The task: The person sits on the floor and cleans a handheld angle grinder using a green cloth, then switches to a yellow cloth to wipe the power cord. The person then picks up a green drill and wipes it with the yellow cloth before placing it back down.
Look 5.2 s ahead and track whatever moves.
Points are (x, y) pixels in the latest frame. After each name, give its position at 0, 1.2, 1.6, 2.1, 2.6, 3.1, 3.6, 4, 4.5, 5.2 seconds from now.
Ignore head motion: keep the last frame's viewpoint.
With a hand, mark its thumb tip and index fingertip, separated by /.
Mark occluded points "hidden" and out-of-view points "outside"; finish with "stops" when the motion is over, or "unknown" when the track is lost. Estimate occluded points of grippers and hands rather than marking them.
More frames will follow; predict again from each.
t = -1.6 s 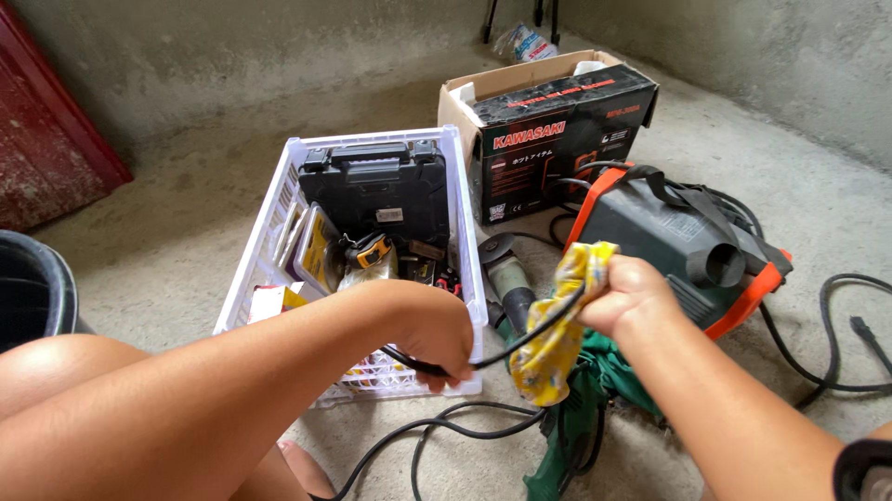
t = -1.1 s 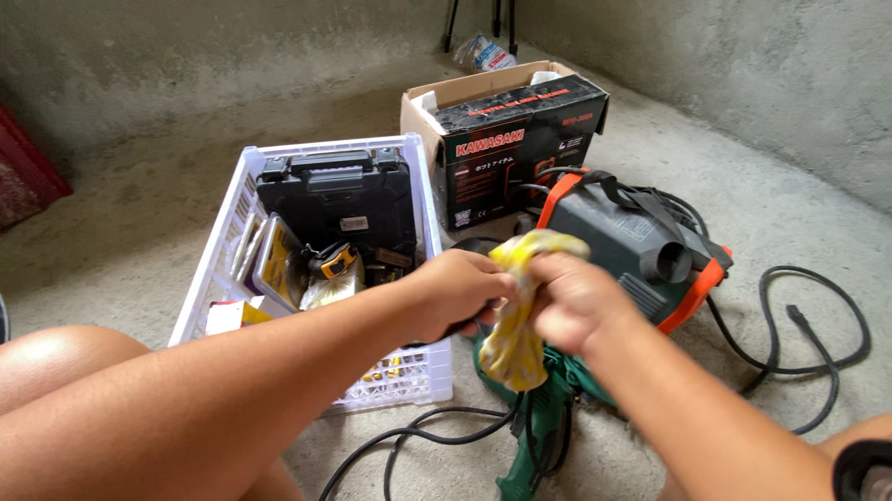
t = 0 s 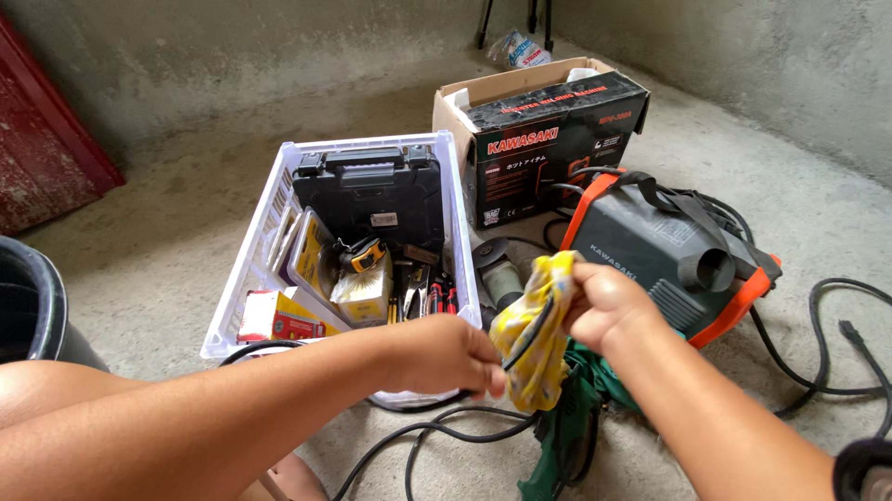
yellow patterned cloth: (537, 331) (569, 304) (530, 327) (549, 306) (541, 303) (576, 320) (519, 325) (525, 328) (570, 291) (561, 293)
black grinder power cord with plug: (507, 365) (483, 338) (524, 286) (497, 366) (547, 404) (512, 400) (530, 329) (524, 343) (511, 426) (465, 365)
left hand: (505, 387)/(491, 394) (486, 372)/(470, 388) (520, 294)/(511, 323) (478, 385)/(443, 411) (562, 237)/(553, 278) (503, 426)/(468, 452) (534, 288)/(519, 292) (535, 301)/(526, 312) (521, 435)/(510, 429) (533, 258)/(528, 289)
right hand: (560, 262)/(546, 259) (605, 232)/(588, 223) (567, 248)/(553, 240) (573, 234)/(561, 224) (575, 214)/(552, 206) (611, 239)/(594, 229) (528, 248)/(511, 235) (546, 247)/(529, 240) (598, 208)/(586, 202) (635, 204)/(610, 206)

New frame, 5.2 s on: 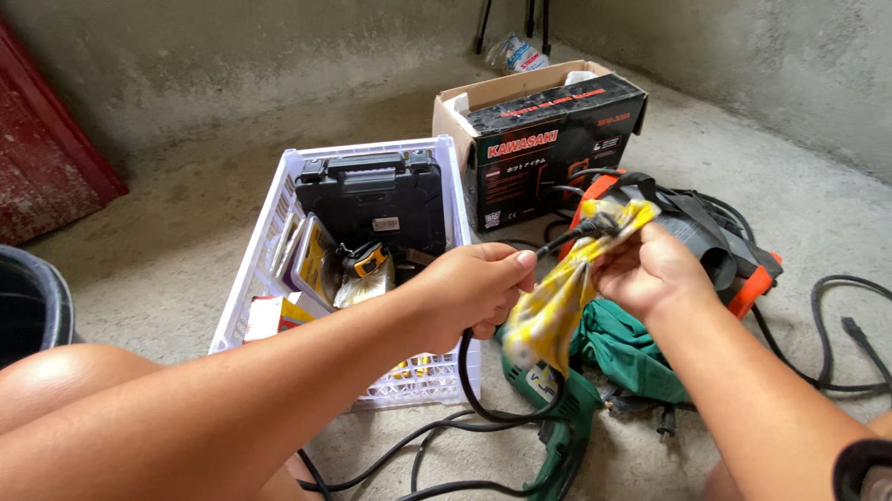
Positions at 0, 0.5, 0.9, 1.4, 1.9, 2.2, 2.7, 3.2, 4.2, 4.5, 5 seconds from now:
yellow patterned cloth: (560, 292) (542, 310) (598, 274) (554, 306) (558, 301) (555, 290) (588, 273) (555, 295) (562, 286) (534, 275) (543, 297)
black grinder power cord with plug: (466, 365) (427, 363) (427, 363) (416, 354) (424, 363) (427, 355) (428, 355) (432, 357) (420, 351) (429, 356) (464, 370)
left hand: (530, 258)/(526, 288) (528, 271)/(528, 300) (520, 257)/(521, 286) (503, 255)/(501, 277) (516, 272)/(510, 289) (504, 257)/(502, 274) (518, 245)/(519, 263) (500, 254)/(500, 273) (489, 247)/(488, 269) (482, 229)/(490, 246) (524, 237)/(522, 262)
right hand: (631, 203)/(606, 205) (582, 228)/(572, 230) (668, 188)/(616, 183) (574, 248)/(555, 231) (560, 226)/(543, 224) (558, 246)/(544, 230) (627, 205)/(604, 188) (571, 236)/(558, 226) (592, 208)/(572, 214) (542, 223)/(522, 226) (580, 220)/(545, 209)

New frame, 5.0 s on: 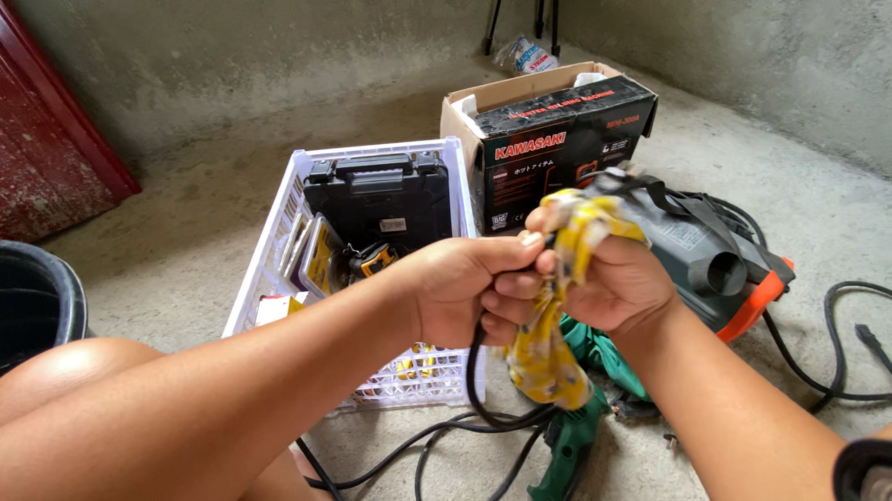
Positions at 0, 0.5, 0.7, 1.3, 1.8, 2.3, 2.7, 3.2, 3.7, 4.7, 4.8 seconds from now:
yellow patterned cloth: (553, 303) (515, 297) (514, 297) (513, 311) (536, 294) (538, 296) (526, 296) (527, 292) (524, 308) (540, 285) (549, 278)
black grinder power cord with plug: (472, 376) (442, 359) (434, 354) (457, 377) (439, 378) (457, 374) (438, 364) (451, 362) (461, 380) (425, 370) (420, 367)
left hand: (534, 242)/(532, 268) (507, 233)/(498, 243) (495, 222)/(496, 237) (512, 234)/(511, 262) (506, 249)/(509, 275) (500, 231)/(501, 256) (500, 244)/(491, 262) (520, 256)/(518, 265) (517, 234)/(519, 266) (484, 240)/(488, 270) (478, 245)/(482, 271)
right hand: (591, 226)/(555, 215) (527, 237)/(526, 228) (534, 238)/(528, 231) (550, 221)/(529, 215) (575, 217)/(552, 205) (590, 231)/(569, 216) (557, 222)/(545, 220) (567, 240)/(548, 227) (560, 226)/(539, 203) (606, 199)/(562, 205) (604, 194)/(580, 198)

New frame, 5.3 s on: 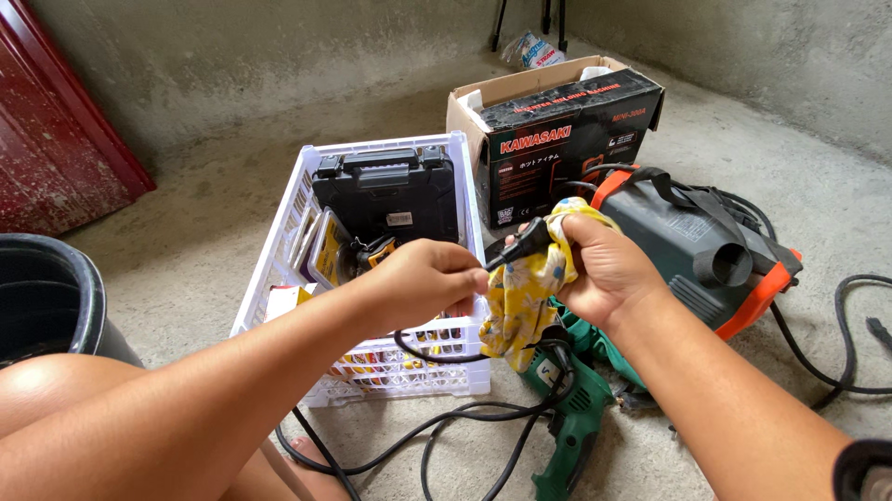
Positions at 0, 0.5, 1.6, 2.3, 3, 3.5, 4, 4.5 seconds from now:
yellow patterned cloth: (528, 285) (529, 280) (645, 296) (676, 375) stops
grey and black angle grinder: (538, 289) (538, 289) (538, 289) (538, 289) (538, 289) (525, 279) (520, 262) (563, 229)
black grinder power cord with plug: (425, 356) (449, 352) (438, 362) (511, 278) (584, 254) (485, 388) (455, 360) (573, 437)
left hand: (491, 275)/(488, 293) (515, 258)/(496, 270) (517, 243)/(493, 259) (483, 160)/(491, 157) (504, 260)/(501, 272) (493, 249)/(490, 261) (497, 232)/(494, 245) (536, 193)/(528, 251)
right hand: (558, 223)/(539, 215) (543, 218)/(539, 204) (699, 209)/(698, 209) (506, 348)/(485, 316) (614, 261)/(619, 255) (534, 320)/(541, 336) (531, 275)/(529, 304) (592, 247)/(549, 277)

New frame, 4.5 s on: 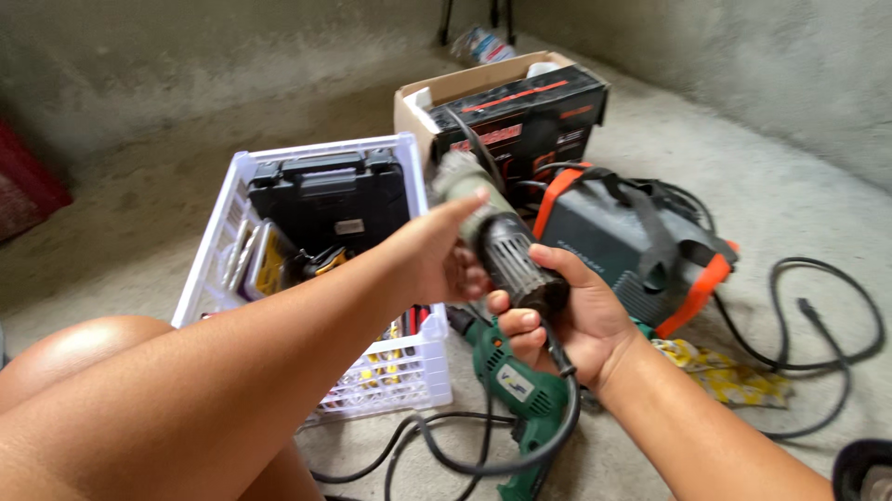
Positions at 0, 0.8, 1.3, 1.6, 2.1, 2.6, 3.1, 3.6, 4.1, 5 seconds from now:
grey and black angle grinder: (499, 237) (514, 295) (501, 284) (463, 268) (441, 240) (446, 243) (395, 149) (350, 148) (354, 127) (423, 164)
black grinder power cord with plug: (516, 463) (507, 474) (505, 471) (509, 405) (550, 332) (591, 339) (482, 352) (437, 350) (441, 341) (535, 312)
left hand: (484, 192)/(481, 252) (546, 226)/(538, 253) (536, 225)/(533, 256) (505, 211)/(499, 238) (462, 184)/(453, 209) (469, 196)/(452, 217) (388, 103)/(403, 128) (320, 118)/(354, 163) (319, 105)/(352, 115) (418, 94)/(455, 136)
right hand: (539, 247)/(499, 280) (528, 224)/(528, 224) (530, 221)/(515, 224) (537, 231)/(533, 232) (568, 180)/(555, 196) (608, 190)/(602, 197) (537, 427)/(456, 373) (424, 350)/(402, 352) (460, 350)/(474, 290) (600, 157)/(607, 127)

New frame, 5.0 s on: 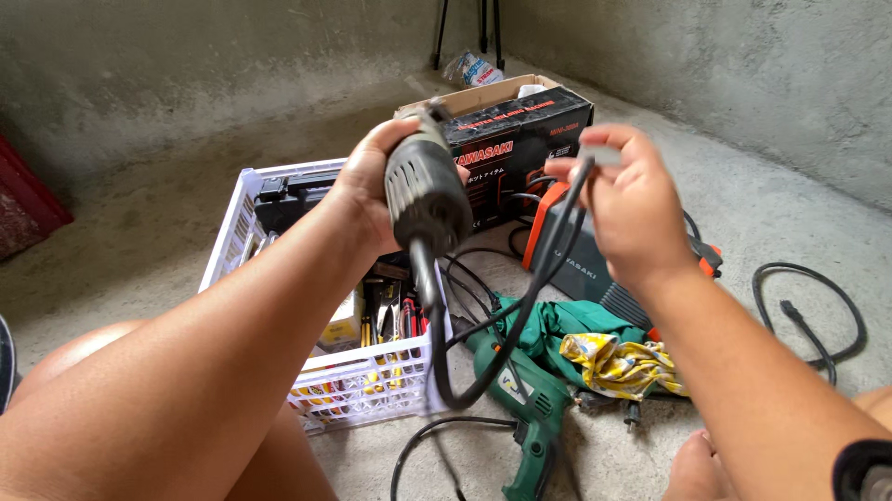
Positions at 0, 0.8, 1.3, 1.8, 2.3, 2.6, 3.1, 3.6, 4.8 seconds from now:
grey and black angle grinder: (425, 177) (468, 182) (443, 175) (421, 156) (444, 169) (454, 168) (420, 173) (381, 197) (394, 197)
black grinder power cord with plug: (530, 299) (490, 358) (532, 265) (506, 288) (506, 317) (504, 325) (485, 305) (487, 314) (519, 285)
left hand: (415, 115)/(449, 153) (467, 135)/(513, 168) (450, 132)/(472, 146) (387, 105)/(442, 129) (418, 126)/(467, 150) (423, 119)/(478, 153) (380, 136)/(431, 152) (347, 148)/(404, 178) (360, 150)/(413, 169)
right hand: (581, 171)/(587, 144) (527, 195)/(535, 165) (571, 175)/(559, 173) (511, 172)/(508, 152) (491, 180)/(484, 166) (498, 163)/(503, 145) (488, 319)/(475, 301) (500, 298)/(492, 315) (530, 212)/(500, 204)

